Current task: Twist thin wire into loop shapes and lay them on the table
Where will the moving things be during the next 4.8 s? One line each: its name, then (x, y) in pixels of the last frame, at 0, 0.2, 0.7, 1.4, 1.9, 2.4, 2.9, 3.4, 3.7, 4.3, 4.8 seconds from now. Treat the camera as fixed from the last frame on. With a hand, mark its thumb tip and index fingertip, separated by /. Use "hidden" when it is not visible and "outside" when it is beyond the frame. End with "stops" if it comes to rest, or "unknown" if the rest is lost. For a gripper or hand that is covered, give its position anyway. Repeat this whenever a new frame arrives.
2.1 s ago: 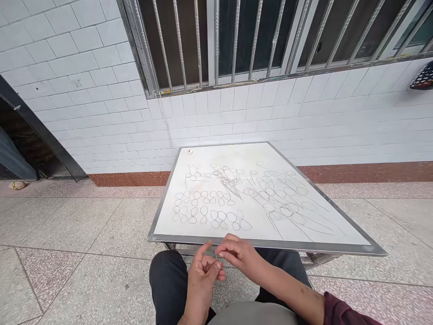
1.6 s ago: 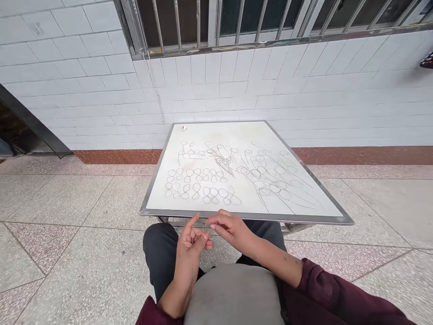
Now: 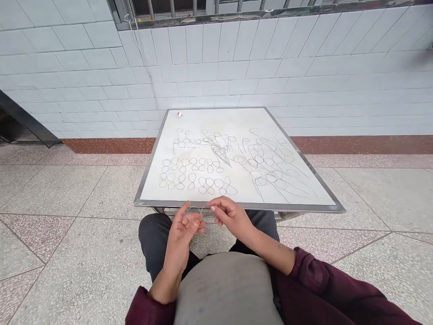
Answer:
thin wire loop piece: (202, 211) (200, 210) (199, 214) (203, 217) (205, 213) (235, 186) (238, 180) stops
left hand: (195, 219)/(190, 203) (199, 220)/(191, 204) (196, 222)/(190, 206) (199, 219)/(194, 205) (194, 217)/(190, 205) (175, 220)/(170, 212) (177, 224)/(171, 217) (179, 226)/(173, 219) (180, 227)/(173, 220) stops
right hand: (212, 208)/(208, 207) (209, 211)/(207, 205) (205, 214)/(202, 208) (207, 209)/(207, 211) (209, 206)/(209, 208) (238, 184)/(237, 187) (243, 181)/(241, 182) (243, 176)/(240, 177) (246, 175)/(240, 176) (257, 191)/(249, 189) (262, 190)/(262, 190)

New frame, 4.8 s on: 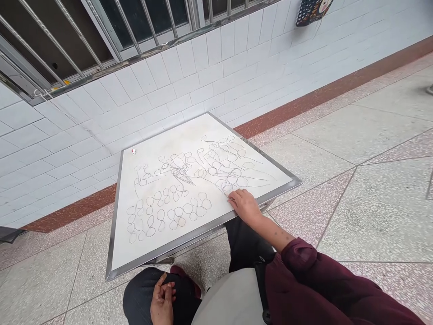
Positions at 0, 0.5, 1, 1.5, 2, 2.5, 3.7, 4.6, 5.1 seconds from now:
thin wire loop piece: hidden hidden hidden hidden hidden hidden (227, 183) (221, 167) (221, 167)
left hand: (171, 282)/(166, 276) (171, 282)/(166, 276) (180, 277)/(174, 272) (173, 274)/(168, 268) stops
right hand: (230, 200)/(230, 200) (236, 195)/(236, 199) (245, 182)/(243, 184) (239, 186)/(236, 186) (222, 201)/(220, 200) (232, 190)/(232, 191) (230, 187)/(230, 191) (225, 166)/(223, 166) (226, 165)/(224, 164)

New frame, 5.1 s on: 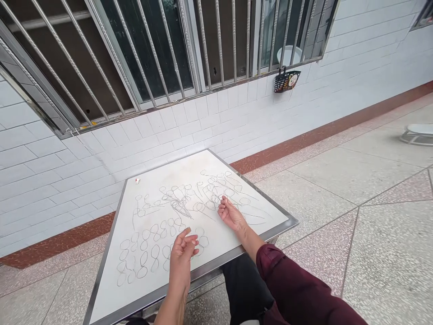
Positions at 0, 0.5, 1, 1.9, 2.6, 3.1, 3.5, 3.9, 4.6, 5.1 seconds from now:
thin wire loop piece: (219, 201) (211, 210) (211, 208) (218, 214) (218, 218) (184, 259) (167, 276) (155, 292) stops
left hand: (193, 237)/(190, 230) (211, 207)/(207, 200) (207, 208)/(209, 203) (210, 212)/(214, 207) (182, 224)/(187, 217) (170, 247)/(175, 234) (158, 273)/(158, 260) (148, 285)/(150, 272) (146, 285)/(147, 275) (149, 288)/(149, 277)
right hand: (224, 199)/(223, 198) (211, 215)/(209, 215) (222, 207)/(211, 209) (220, 213)/(218, 217) (217, 215)/(222, 222) (189, 264)/(188, 264) (172, 269)/(173, 276) (159, 286)/(161, 292) (156, 297)/(156, 305) (156, 302)/(158, 310)

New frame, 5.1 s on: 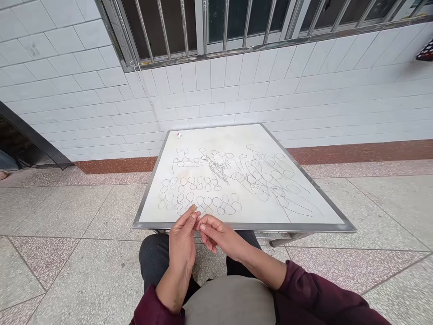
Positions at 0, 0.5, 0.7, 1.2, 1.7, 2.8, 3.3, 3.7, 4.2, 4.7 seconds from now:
thin wire loop piece: (198, 219) (193, 228) (192, 228) (195, 230) (198, 221) (195, 228) (197, 232) stops
left hand: (196, 213)/(193, 207) (190, 218)/(187, 208) (186, 218)/(183, 208) (184, 220)/(181, 208) (187, 219)/(182, 206) (194, 226)/(188, 210) (194, 229)/(190, 211) (196, 228)/(194, 211) (196, 230)/(194, 213) (196, 229)/(190, 213)
right hand: (201, 225)/(199, 231) (197, 231)/(196, 236) (197, 231)/(198, 234) (201, 231)/(202, 234) (210, 219)/(205, 218) (206, 226)/(194, 223) (205, 228)/(198, 232) (205, 230)/(200, 234) stops

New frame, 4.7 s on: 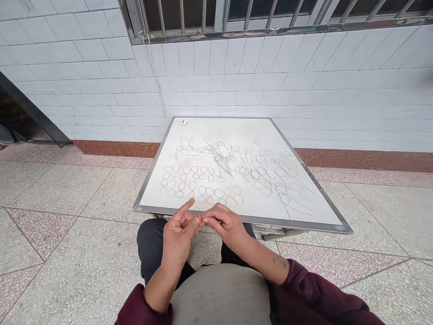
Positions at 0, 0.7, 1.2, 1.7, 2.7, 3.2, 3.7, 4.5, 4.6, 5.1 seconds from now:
left hand: (201, 215)/(194, 200) (195, 213)/(185, 198) (197, 216)/(191, 201) (200, 221)/(195, 204) (205, 227)/(198, 206) (200, 224)/(189, 203) (199, 222)/(191, 204) (205, 227)/(189, 201) (205, 226)/(190, 201) (200, 223)/(191, 206)

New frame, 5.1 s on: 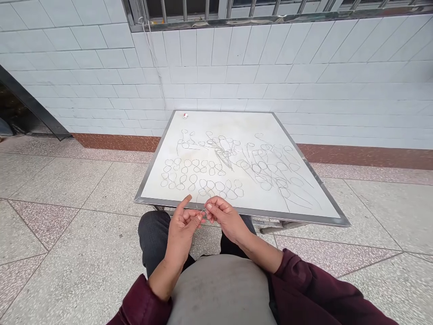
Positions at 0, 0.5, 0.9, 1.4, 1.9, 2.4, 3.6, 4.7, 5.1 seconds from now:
thin wire loop piece: (205, 212) (201, 211) (193, 215) (189, 217) (193, 217) (190, 217) (192, 218) (185, 217) (185, 217)
left hand: (201, 213)/(192, 197) (199, 215)/(191, 199) (195, 220)/(186, 202) (191, 221)/(184, 205) (193, 221)/(184, 204) (191, 220)/(184, 204) (193, 220)/(187, 205) (182, 214)/(174, 201) (184, 214)/(176, 202)
right hand: (207, 205)/(207, 209) (205, 208)/(199, 198) (194, 209)/(187, 209) (190, 210)/(186, 215) (198, 210)/(191, 217) (194, 214)/(188, 216) (195, 220)/(182, 207) (185, 220)/(189, 215) (186, 219)/(192, 215)

